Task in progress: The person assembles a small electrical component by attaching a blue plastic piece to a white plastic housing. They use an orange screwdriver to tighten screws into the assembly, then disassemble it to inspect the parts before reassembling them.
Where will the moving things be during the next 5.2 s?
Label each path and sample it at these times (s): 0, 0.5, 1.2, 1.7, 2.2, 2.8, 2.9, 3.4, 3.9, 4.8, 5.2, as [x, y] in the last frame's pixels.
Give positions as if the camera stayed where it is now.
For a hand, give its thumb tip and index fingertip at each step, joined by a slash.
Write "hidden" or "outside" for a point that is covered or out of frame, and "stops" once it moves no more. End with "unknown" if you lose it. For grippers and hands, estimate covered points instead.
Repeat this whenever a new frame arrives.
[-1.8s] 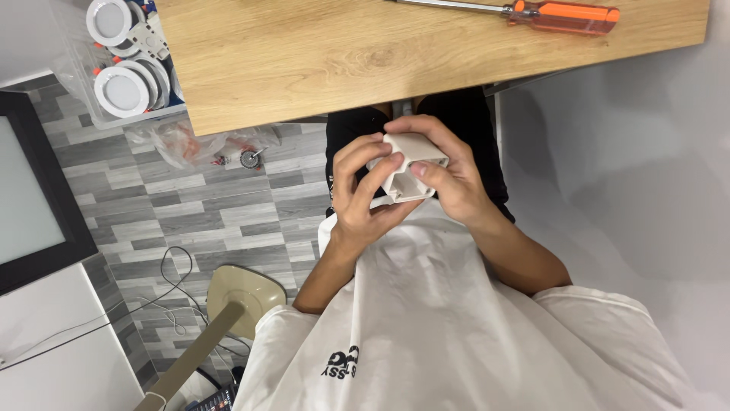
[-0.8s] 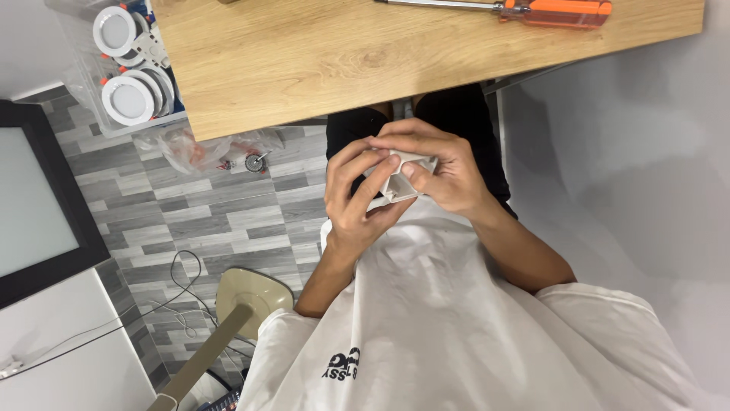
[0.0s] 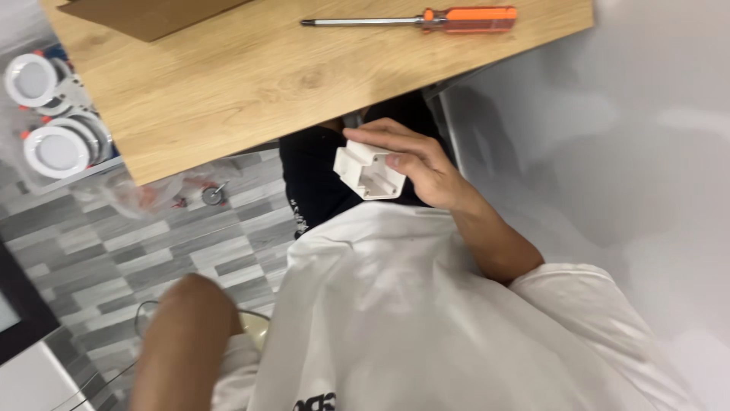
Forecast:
hollow white plastic housing: [370, 170] [365, 166] [379, 175] [364, 183] [363, 189] [364, 200] [363, 202] [355, 206] [353, 208] [356, 205] [357, 214]
right hand: [393, 161]/[357, 139] [389, 159]/[350, 136] [397, 163]/[380, 152] [371, 198]/[357, 169] [380, 194]/[354, 165] [385, 199]/[355, 175] [384, 200]/[354, 178] [378, 202]/[351, 186] [376, 206]/[348, 189] [378, 192]/[351, 178] [376, 200]/[354, 189]

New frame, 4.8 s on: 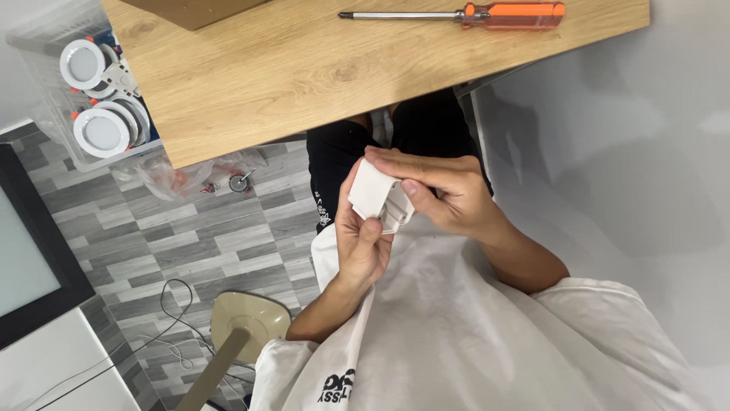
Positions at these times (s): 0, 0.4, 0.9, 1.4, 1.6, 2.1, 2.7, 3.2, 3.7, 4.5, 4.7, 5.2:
left hand: [374, 224]/[361, 163] [374, 232]/[361, 175] [382, 240]/[366, 183] [385, 233]/[367, 181] [389, 234]/[370, 179] [387, 233]/[367, 183] [385, 234]/[365, 182] [385, 237]/[362, 185] [357, 219]/[370, 176] [351, 207]/[374, 162] [391, 228]/[362, 170] [384, 222]/[350, 168]
right hand: [404, 183]/[378, 168] [400, 192]/[379, 179] [400, 199]/[383, 186] [405, 195]/[389, 183] [407, 194]/[389, 183] [405, 194]/[390, 183] [403, 194]/[388, 181] [401, 197]/[386, 186] [427, 177]/[410, 185] [424, 186]/[419, 181] [419, 189]/[402, 159] [390, 216]/[393, 166]

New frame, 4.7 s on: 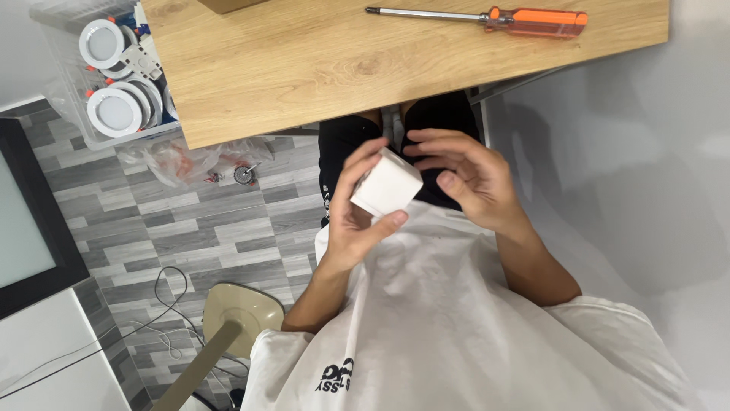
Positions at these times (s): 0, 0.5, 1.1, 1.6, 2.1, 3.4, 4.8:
left hand: [405, 220]/[381, 161] [398, 215]/[370, 158] [395, 211]/[371, 171] [395, 218]/[365, 146] [399, 228]/[365, 171] [348, 166]/[340, 151] [166, 34]/outside
right hand: [437, 183]/[421, 153] [405, 209]/[413, 159] [411, 230]/[427, 125] [407, 214]/[413, 147] [410, 220]/[406, 131] unknown

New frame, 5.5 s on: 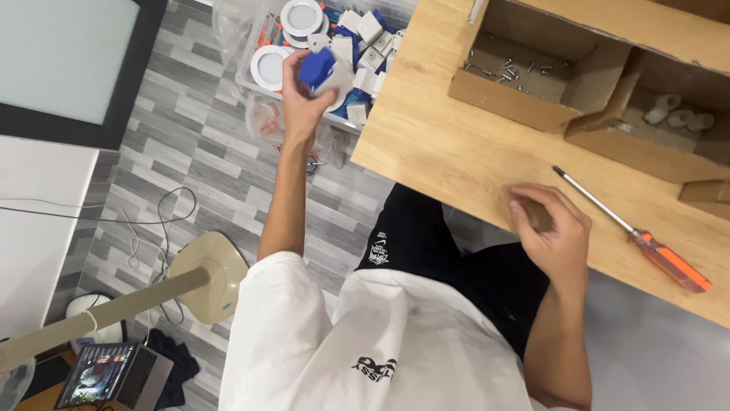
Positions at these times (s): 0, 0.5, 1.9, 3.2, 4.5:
white housing with blue cap: [326, 76] [455, 189] [530, 226] [533, 239] [526, 237]
left hand: [340, 97]/[314, 59] [456, 215]/[459, 169] [539, 257]/[557, 211] [544, 246]/[562, 242] [539, 244]/[553, 242]
right hand: [518, 205]/[516, 200] [507, 227]/[523, 200] [505, 242]/[539, 205] [504, 244]/[539, 206] [500, 245]/[538, 206]

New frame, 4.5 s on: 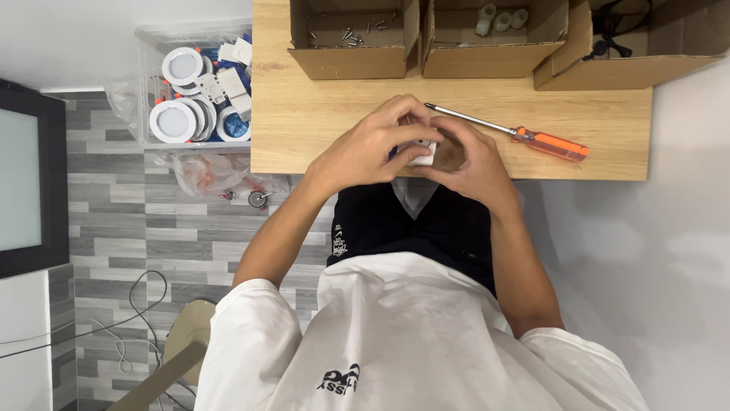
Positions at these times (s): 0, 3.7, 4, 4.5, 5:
white housing with blue cap: [413, 151] [412, 138] [418, 133] [411, 136] [390, 115]
left hand: [432, 156]/[442, 149] [257, 154]/[202, 147] [399, 120]/[403, 118] [415, 155]/[436, 156] [386, 154]/[400, 97]
right hand: [416, 176]/[432, 126] [415, 172]/[424, 125] [437, 169]/[455, 124] [539, 154]/[560, 127] [546, 152]/[562, 140]

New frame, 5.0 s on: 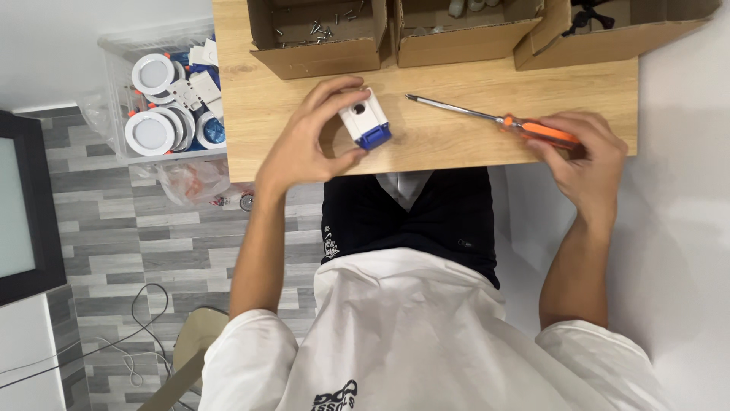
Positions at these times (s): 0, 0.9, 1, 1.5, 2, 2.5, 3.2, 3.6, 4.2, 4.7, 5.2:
white housing with blue cap: [364, 119] [394, 117] stops
orange-handled screwdriver: [497, 119] [509, 141] [508, 141] [504, 143] [504, 145] [501, 146] [504, 144] stops
left hand: [364, 159]/[372, 100] [411, 145]/[392, 102] stops
right hand: [530, 140]/[545, 127] [566, 154]/[569, 145] [564, 151]/[565, 142] [557, 152]/[554, 145] [553, 164]/[559, 148] [550, 144]/[547, 136] [554, 145]/[551, 141] [560, 136]/[543, 139] [564, 135]/[546, 146] [560, 144]/[548, 139] [543, 167]/[560, 142]

